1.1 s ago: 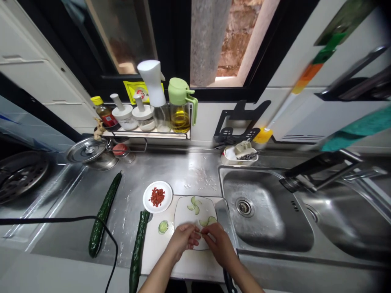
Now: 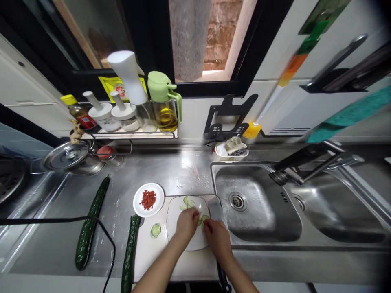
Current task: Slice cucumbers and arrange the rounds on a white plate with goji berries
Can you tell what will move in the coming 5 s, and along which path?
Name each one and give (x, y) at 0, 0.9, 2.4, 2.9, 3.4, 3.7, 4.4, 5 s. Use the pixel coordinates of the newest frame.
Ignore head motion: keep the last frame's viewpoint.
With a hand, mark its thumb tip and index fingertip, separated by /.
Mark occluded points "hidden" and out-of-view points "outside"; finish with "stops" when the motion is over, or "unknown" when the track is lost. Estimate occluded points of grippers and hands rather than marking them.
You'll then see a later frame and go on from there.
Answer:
thin cucumber slice: hidden hidden (152, 231) (173, 232) (179, 232) (183, 232) (185, 237) (186, 239)
left hand: (196, 216)/(198, 217) (197, 216)/(199, 218) (152, 229)/(155, 228) (176, 230)/(179, 229) (183, 220)/(183, 228) (186, 225)/(184, 220) (184, 233)/(189, 233) (183, 233)/(188, 236)
right hand: (208, 224)/(204, 224) (207, 224)/(204, 226) (193, 235)/(189, 237) (182, 229)/(178, 227) (186, 230)/(184, 232) (190, 231)/(188, 235) (193, 235)/(190, 238) (197, 241)/(192, 243)

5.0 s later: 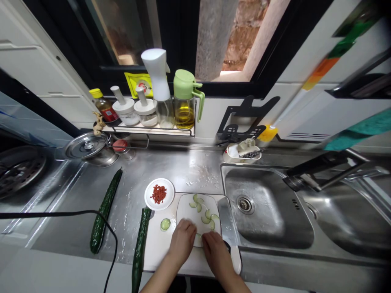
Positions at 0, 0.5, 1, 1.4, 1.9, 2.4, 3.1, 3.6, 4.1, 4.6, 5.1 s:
thin cucumber slice: (166, 224) (166, 224) (166, 224) (166, 224) (167, 224) (185, 226) (196, 227) (196, 232) (197, 234) stops
left hand: (193, 230)/(197, 233) (193, 238)/(200, 235) (177, 227)/(181, 220) (161, 225)/(163, 219) (162, 225)/(165, 223) (182, 224)/(182, 224) (194, 221)/(194, 220) (190, 235)/(191, 236) (190, 238)/(193, 238) (191, 239)/(194, 234) (191, 240)/(195, 237)
right hand: (206, 239)/(201, 240) (206, 249)/(197, 239) (206, 247)/(199, 238) (204, 244)/(197, 239) (203, 245)/(197, 240) (194, 228)/(189, 220) (200, 225)/(198, 226) (202, 227)/(200, 230) stops

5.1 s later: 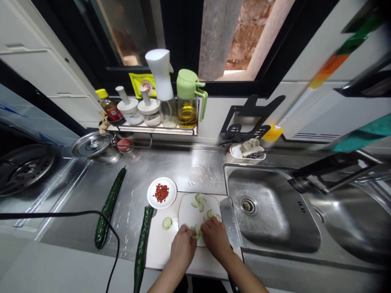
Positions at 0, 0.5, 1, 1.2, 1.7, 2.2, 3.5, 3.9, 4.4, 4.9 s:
thin cucumber slice: (167, 223) (167, 223) (168, 222) (168, 222) (167, 219) (188, 223) (186, 216) (185, 215) (185, 215) (188, 214)
left hand: (193, 239)/(197, 237) (164, 224)/(165, 219) (163, 225)/(164, 224) (162, 224)/(164, 221) (164, 220)/(165, 221) (187, 224)/(184, 224) (178, 218)/(181, 218) (178, 217)/(180, 211) (177, 216)/(179, 212) (165, 224)/(165, 220)
right hand: (204, 228)/(203, 232) (206, 232)/(204, 235) (205, 237)/(203, 240) (205, 237)/(203, 241) (204, 236)/(201, 239) (193, 221)/(190, 221) (192, 211)/(191, 213) (192, 212)/(192, 214) (194, 214)/(192, 216) (195, 227)/(192, 228)

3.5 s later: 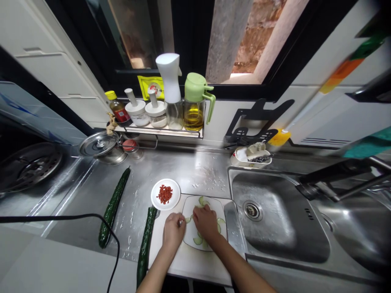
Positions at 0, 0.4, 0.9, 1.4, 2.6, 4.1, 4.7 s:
thin cucumber slice: hidden hidden hidden (173, 224) (181, 231) (191, 217) (191, 217)
left hand: (181, 220)/(185, 221) (182, 219)/(184, 214) (181, 218)/(182, 215) (168, 227)/(168, 222) (179, 230)/(178, 231) (187, 212)/(189, 213) (186, 211)/(189, 213)
right hand: (196, 214)/(195, 216) (196, 215)/(195, 217) (197, 218)/(195, 219) (199, 231)/(196, 232) (188, 231)/(183, 227) (197, 223)/(194, 225) (196, 223)/(193, 225)

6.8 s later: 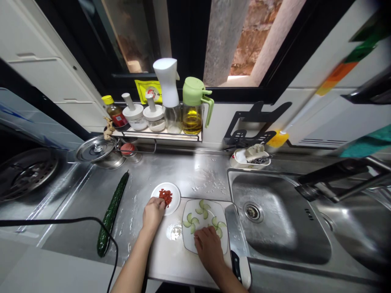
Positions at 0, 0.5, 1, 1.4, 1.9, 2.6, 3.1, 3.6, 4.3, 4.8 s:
red goji berry: (164, 202) (189, 222) stops
red goji berry: hidden hidden hidden hidden hidden (163, 200) (203, 208) stops
left hand: (162, 201)/(166, 203) (185, 223)/(189, 224) (188, 225)/(191, 227) (187, 226)/(191, 226) (163, 203)/(165, 203) (163, 200)/(165, 199) (198, 208)/(201, 208) (202, 209)/(204, 212) (199, 208)/(202, 210) (169, 207)/(170, 206)
right hand: (199, 236)/(195, 238) (201, 230)/(198, 231) (198, 229)/(192, 223) (198, 229)/(192, 223) (199, 228)/(193, 225) (202, 231)/(198, 229) (211, 221)/(207, 217) (210, 215)/(205, 210) (210, 215)/(206, 210) (212, 219)/(207, 217)

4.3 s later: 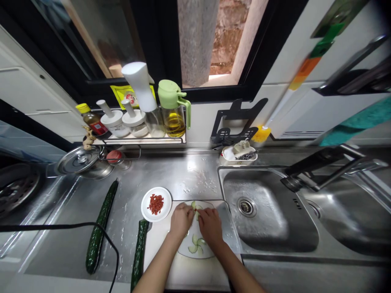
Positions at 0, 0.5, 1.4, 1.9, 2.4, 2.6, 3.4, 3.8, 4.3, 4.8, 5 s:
red goji berry: hidden hidden hidden (151, 212) (184, 217) (194, 224) (199, 232) (209, 230) (209, 227) stops
left hand: (191, 210)/(194, 211) (160, 211)/(161, 210) (156, 208)/(158, 212) (154, 210)/(156, 213) (179, 218)/(181, 219) (191, 225)/(193, 228) (194, 231)/(196, 234) (194, 233)/(195, 236) (192, 233)/(193, 237) stops
right hand: (202, 216)/(197, 211) (203, 220)/(199, 218) (198, 225)/(194, 223) (200, 226)/(196, 224) (204, 226)/(199, 220) (201, 226)/(195, 221) (202, 231)/(200, 235) (212, 232)/(209, 232) (213, 229)/(210, 229) stops

